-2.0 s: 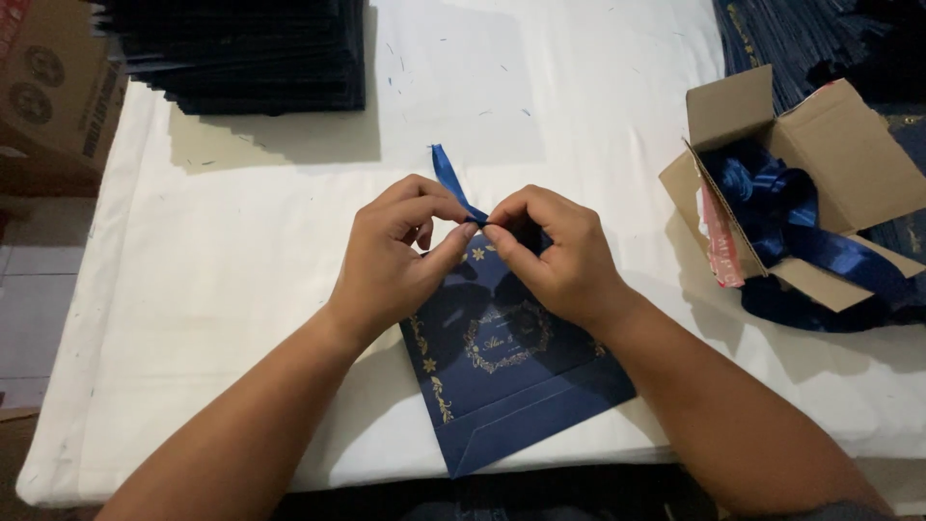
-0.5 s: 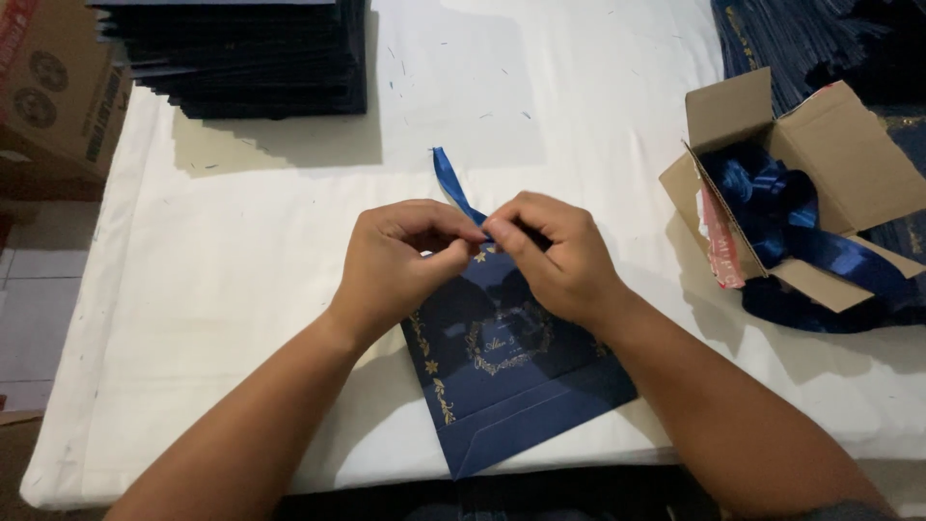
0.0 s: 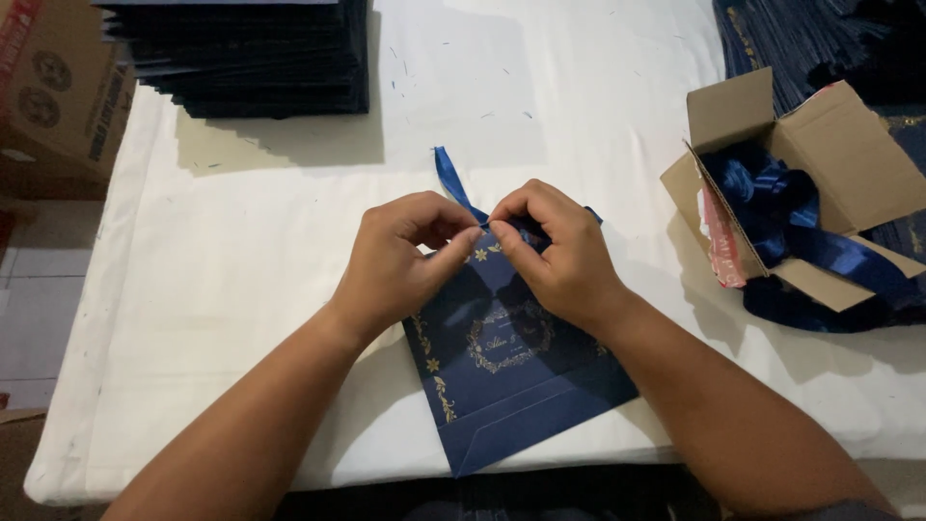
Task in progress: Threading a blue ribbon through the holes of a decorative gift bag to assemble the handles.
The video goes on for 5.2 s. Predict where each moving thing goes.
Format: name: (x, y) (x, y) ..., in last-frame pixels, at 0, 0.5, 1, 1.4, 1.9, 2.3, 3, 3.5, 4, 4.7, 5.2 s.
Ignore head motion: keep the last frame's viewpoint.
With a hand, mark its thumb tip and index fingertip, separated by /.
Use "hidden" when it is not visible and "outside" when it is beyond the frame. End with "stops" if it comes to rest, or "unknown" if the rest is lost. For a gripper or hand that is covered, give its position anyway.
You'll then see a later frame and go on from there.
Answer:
navy gift bag with gold decoration: (509, 342) (509, 342) (509, 344) (520, 341) (531, 357) (526, 356) (512, 360) (461, 379) (464, 382) (480, 385) (480, 385)
blue satin ribbon: (469, 208) (470, 211) (472, 214) (586, 245) (578, 249) (579, 250) (439, 238) (454, 276) (478, 285) (474, 296) (469, 248)
left hand: (473, 231)/(479, 221) (472, 235)/(478, 238) (429, 256)/(420, 264) (452, 258)/(446, 267) (458, 254)/(466, 269) (445, 294)/(456, 286) (412, 197)/(409, 189) (352, 147)/(337, 120) (424, 244)/(407, 256) (442, 211)/(426, 214) (451, 174)/(448, 161)
right hand: (494, 217)/(491, 222) (482, 230)/(480, 230) (482, 238)/(485, 236) (469, 266)/(475, 272) (475, 271)/(483, 279) (465, 283)/(477, 292) (444, 318)/(444, 218) (464, 283)/(454, 209) (505, 253)/(525, 261) (526, 189)/(532, 213) (466, 204)/(483, 184)

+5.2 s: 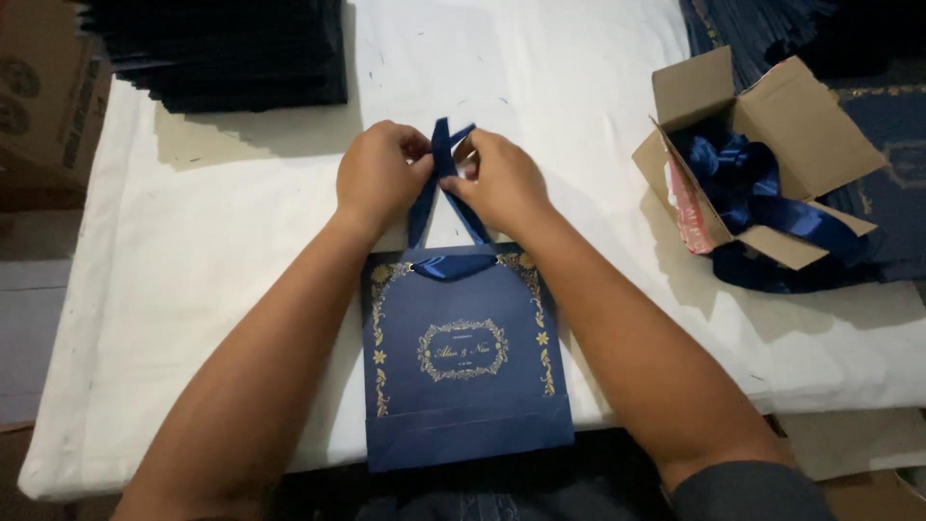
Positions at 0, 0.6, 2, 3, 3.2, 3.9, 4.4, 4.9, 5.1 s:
navy gift bag with gold decoration: (463, 353) (463, 353) (463, 353) (463, 353) (463, 353) (463, 353) (437, 329) stops
blue satin ribbon: (451, 232) (451, 228) (457, 197) (461, 215) (461, 211) (452, 210) (449, 187) (437, 201) (434, 201)
left hand: (430, 160)/(426, 147) (434, 136)/(443, 130) (432, 125)/(437, 121) (449, 183)/(461, 155) (452, 187)/(461, 159) (427, 130)/(444, 130) (410, 110)/(426, 105) (405, 108)/(423, 102) (405, 106)/(424, 98)
right hand: (446, 189)/(461, 168) (450, 156)/(447, 155) (446, 152)/(451, 152) (443, 184)/(442, 188) (447, 181)/(447, 185) (433, 198)/(436, 190) (436, 188)/(452, 155) (449, 177)/(423, 174) (450, 178)/(426, 182)

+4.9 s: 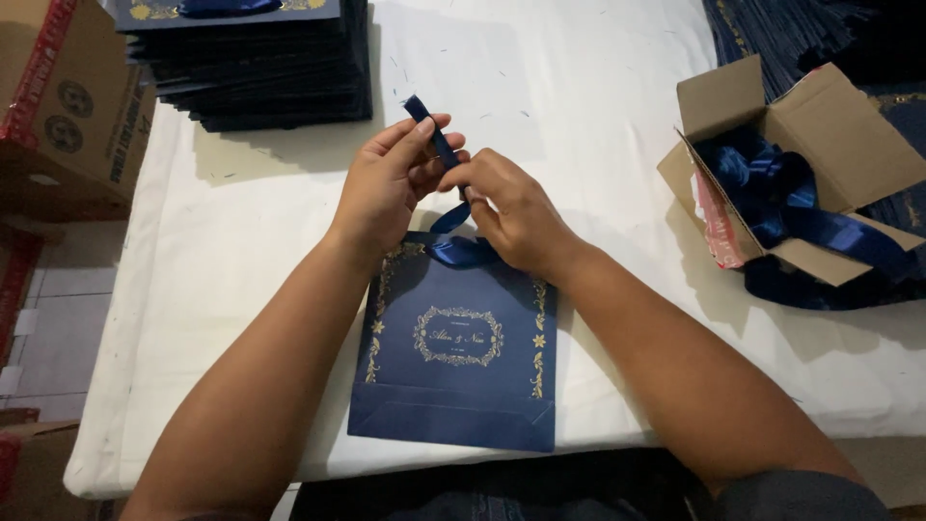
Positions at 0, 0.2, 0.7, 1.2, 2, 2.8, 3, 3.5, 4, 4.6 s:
navy gift bag with gold decoration: (457, 339) (457, 337) (460, 329) (468, 286) (458, 300) (439, 297) (441, 296) (443, 293) (452, 291) (450, 289)
blue satin ribbon: (459, 214) (456, 214) (458, 213) (479, 156) (475, 173) (458, 173) (467, 166) stops
left hand: (428, 123)/(447, 117) (429, 121)/(447, 113) (440, 124)/(454, 115) (450, 131)/(420, 66) (458, 178)/(467, 129) (463, 178)/(456, 96) (466, 172)/(454, 91) (461, 161)/(454, 101) (468, 153)/(450, 92) (464, 159)/(458, 89)
right hand: (471, 191)/(446, 188) (472, 192)/(448, 195) (463, 201)/(463, 204) (469, 133)/(490, 163) (460, 172)/(473, 186) (470, 180)/(468, 192) (474, 175)/(471, 188) (474, 171)/(482, 181) (480, 157)/(480, 158) (475, 165)/(470, 144)

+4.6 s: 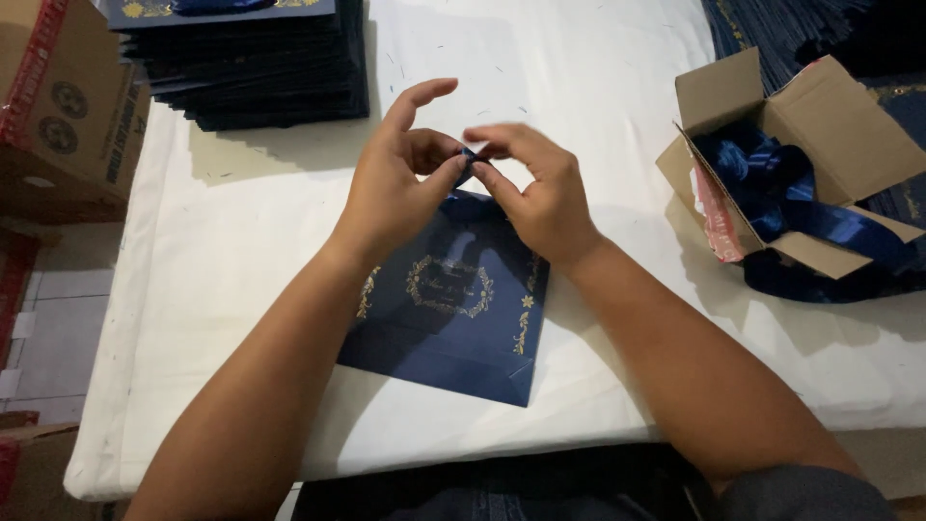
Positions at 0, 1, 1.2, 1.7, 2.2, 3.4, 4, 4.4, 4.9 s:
navy gift bag with gold decoration: (450, 289) (457, 291) (455, 291) (455, 292) (456, 293) (449, 305) stops
blue satin ribbon: (469, 162) (485, 166) (483, 167) (475, 172) (482, 176) (465, 169) (473, 159) (492, 187) (488, 176)
left hand: (462, 158)/(455, 87) (479, 165)/(481, 154) (474, 163)/(480, 161) (465, 155)/(476, 168) (474, 173)/(477, 171) (459, 150)/(463, 158) (448, 137)/(466, 138) (488, 175)/(496, 166) (482, 173)/(490, 175)
right hand: (473, 164)/(468, 143) (491, 158)/(496, 162) (488, 161)/(495, 166) (483, 168)/(481, 165) (487, 169)/(476, 158) (474, 169)/(477, 170) (484, 156)/(470, 164) (490, 147)/(490, 152) (504, 142)/(495, 148)

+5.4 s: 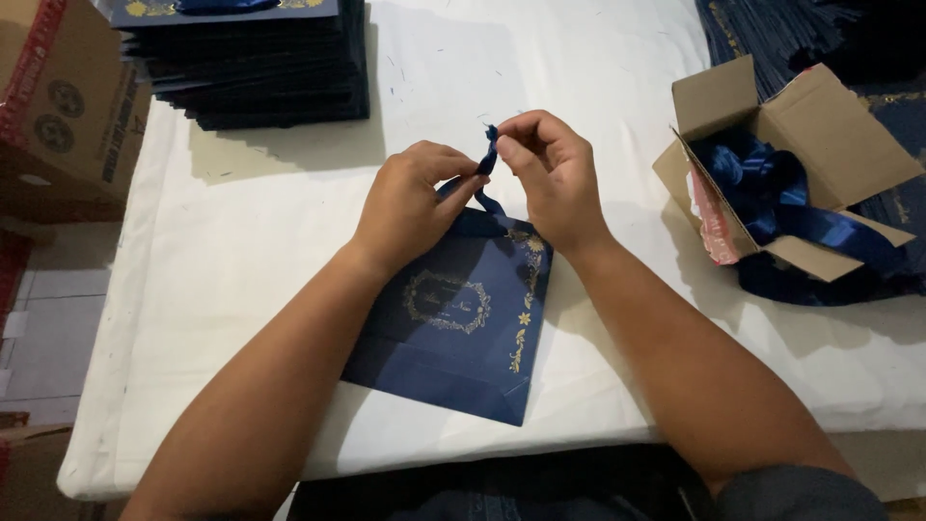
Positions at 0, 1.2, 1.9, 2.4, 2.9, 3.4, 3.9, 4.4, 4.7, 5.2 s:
navy gift bag with gold decoration: (447, 305) (446, 304) (442, 306) (603, 339) (613, 434) (599, 387) (604, 371) (591, 359) (585, 360) (588, 312)
blue satin ribbon: (485, 174) (486, 181) (478, 166) (668, 288) (555, 444) (575, 445) (637, 359) (611, 327) (613, 417) (580, 362)
left hand: (478, 180)/(484, 175) (478, 186)/(484, 179) (436, 196)/(427, 197) (491, 357)/(491, 345) (544, 512)/(534, 477) (530, 470)/(530, 436) (540, 417)/(540, 390) (522, 468)/(519, 457) (501, 449)/(509, 452) (496, 362)/(520, 347)
right hand: (501, 137)/(493, 141) (494, 161)/(496, 157) (503, 130)/(496, 121) (769, 53)/outside outside/(564, 443) (585, 519)/(595, 403) (663, 476)/(658, 400) (617, 428)/(634, 318) (612, 418)/(644, 331) (625, 395)/(659, 295)

